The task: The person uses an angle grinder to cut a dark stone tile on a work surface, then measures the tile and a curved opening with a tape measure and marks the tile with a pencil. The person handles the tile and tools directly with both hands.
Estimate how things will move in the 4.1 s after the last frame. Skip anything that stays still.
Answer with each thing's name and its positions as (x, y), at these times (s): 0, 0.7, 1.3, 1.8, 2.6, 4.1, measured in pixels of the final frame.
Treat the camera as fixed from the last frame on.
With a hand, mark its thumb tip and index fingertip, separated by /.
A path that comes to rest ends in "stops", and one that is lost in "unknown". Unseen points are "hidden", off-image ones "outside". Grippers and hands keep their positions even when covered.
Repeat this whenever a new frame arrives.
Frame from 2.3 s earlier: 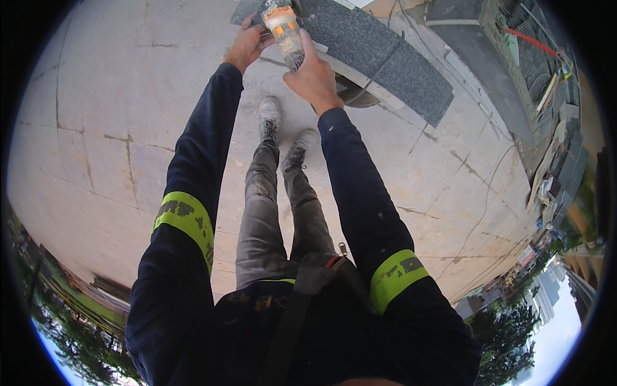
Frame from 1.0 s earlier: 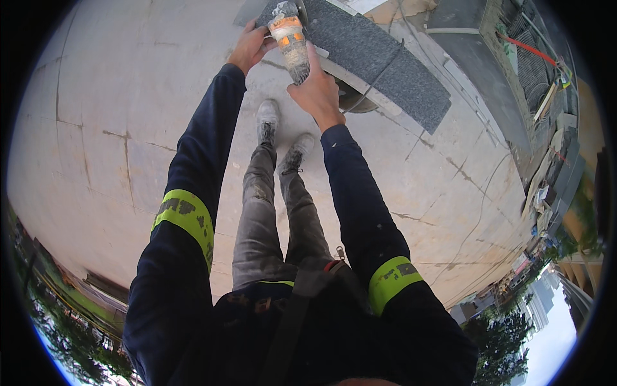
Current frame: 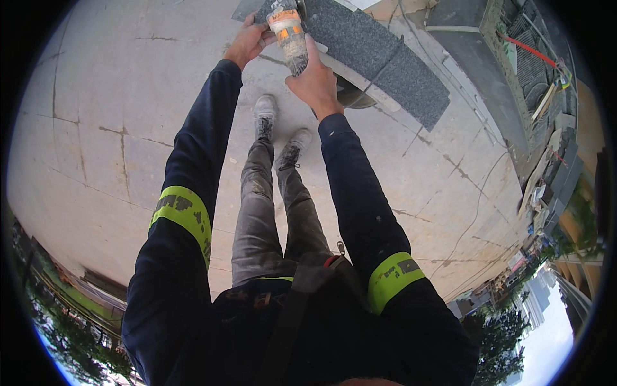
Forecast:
orange and grey angle grinder: (289, 34) (295, 58) (292, 53) (288, 43) (293, 54) (296, 47)
right hand: (292, 80)/(311, 37) (299, 108)/(320, 63) (293, 101)/(316, 59) (292, 92)/(313, 49) (298, 104)/(318, 60) (296, 95)/(316, 53)

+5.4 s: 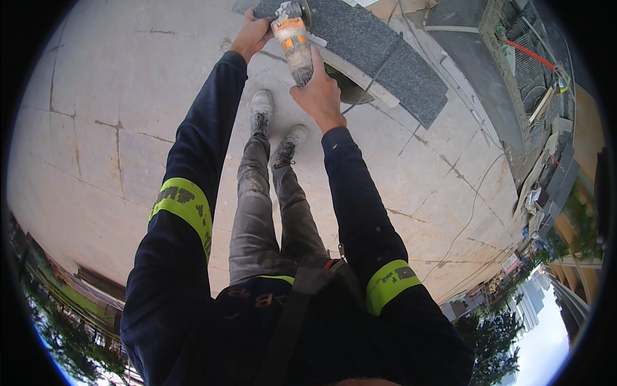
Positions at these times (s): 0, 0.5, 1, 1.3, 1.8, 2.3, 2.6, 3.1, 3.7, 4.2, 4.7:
orange and grey angle grinder: (293, 41) (296, 49) (296, 56) (300, 59) (300, 63) (299, 67) (303, 68) (296, 52) (293, 42) (295, 43) (299, 61)
right hand: (296, 90)/(318, 48) (298, 98)/(320, 54) (300, 105)/(322, 62) (303, 107)/(324, 65) (305, 115)/(326, 70) (305, 117)/(325, 72) (307, 118)/(328, 73) (302, 102)/(322, 60) (299, 91)/(319, 49) (298, 92)/(320, 50) (305, 112)/(326, 68)

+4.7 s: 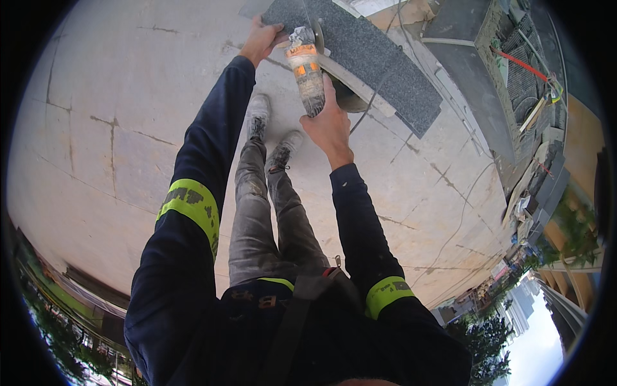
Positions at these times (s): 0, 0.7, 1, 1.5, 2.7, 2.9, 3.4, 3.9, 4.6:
orange and grey angle grinder: (306, 69) (303, 61) (303, 58) (303, 57) (306, 68) (307, 63) (308, 72) (305, 60) (315, 92)
left hand: (285, 26)/(272, 14) (284, 26)/(270, 13) (286, 26)/(270, 13) (286, 25)/(274, 13) (285, 25)/(272, 13) (287, 25)/(275, 14) (285, 22)/(272, 13) (284, 22)/(272, 13) (272, 29)/(263, 23)
right hand: (309, 119)/(331, 78) (305, 109)/(329, 71) (305, 104)/(328, 65) (306, 105)/(328, 66) (308, 116)/(329, 78) (308, 109)/(330, 70) (310, 119)/(332, 79) (306, 107)/(329, 69) (318, 137)/(338, 99)

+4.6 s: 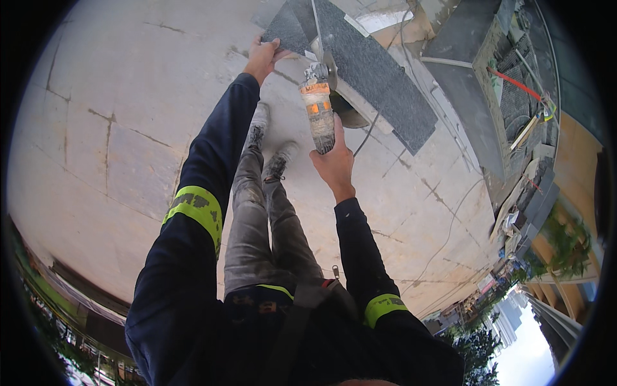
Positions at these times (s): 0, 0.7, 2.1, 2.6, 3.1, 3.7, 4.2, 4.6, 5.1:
orange and grey angle grinder: (318, 106) (321, 102) (280, 86) (288, 77) (298, 78) stops
left hand: (280, 39)/(271, 33) (262, 51)/(249, 40) (295, 85)/(296, 84) (304, 78)/(306, 78) (310, 75)/(312, 77) (312, 73)/(314, 76) (317, 81)/(317, 82) stops
right hand: (318, 151)/(340, 115) (320, 147)/(344, 110) (296, 144)/(312, 94) (294, 134)/(314, 85) (299, 129)/(321, 86) stops

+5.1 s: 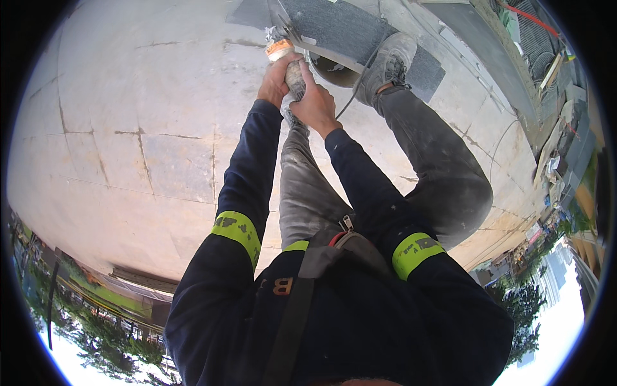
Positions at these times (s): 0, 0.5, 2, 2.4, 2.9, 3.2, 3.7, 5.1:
orange and grey angle grinder: (285, 58) (290, 55) (255, 90) (272, 69) (473, 92) (517, 131) (518, 145) (500, 111)
left hand: (298, 55)/(300, 55) (302, 52)/(303, 53) (267, 80)/(273, 78) (265, 60)/(281, 57) (418, 88)/(404, 59) (483, 2)/outside outside (393, 152)/(379, 148)
right hand: (296, 103)/(307, 62) (295, 99)/(311, 59) (290, 131)/(290, 87) (295, 120)/(306, 76) (452, 139)/(464, 108) (496, 159)/(502, 143) (501, 164)/(504, 156) (490, 119)/(492, 116)

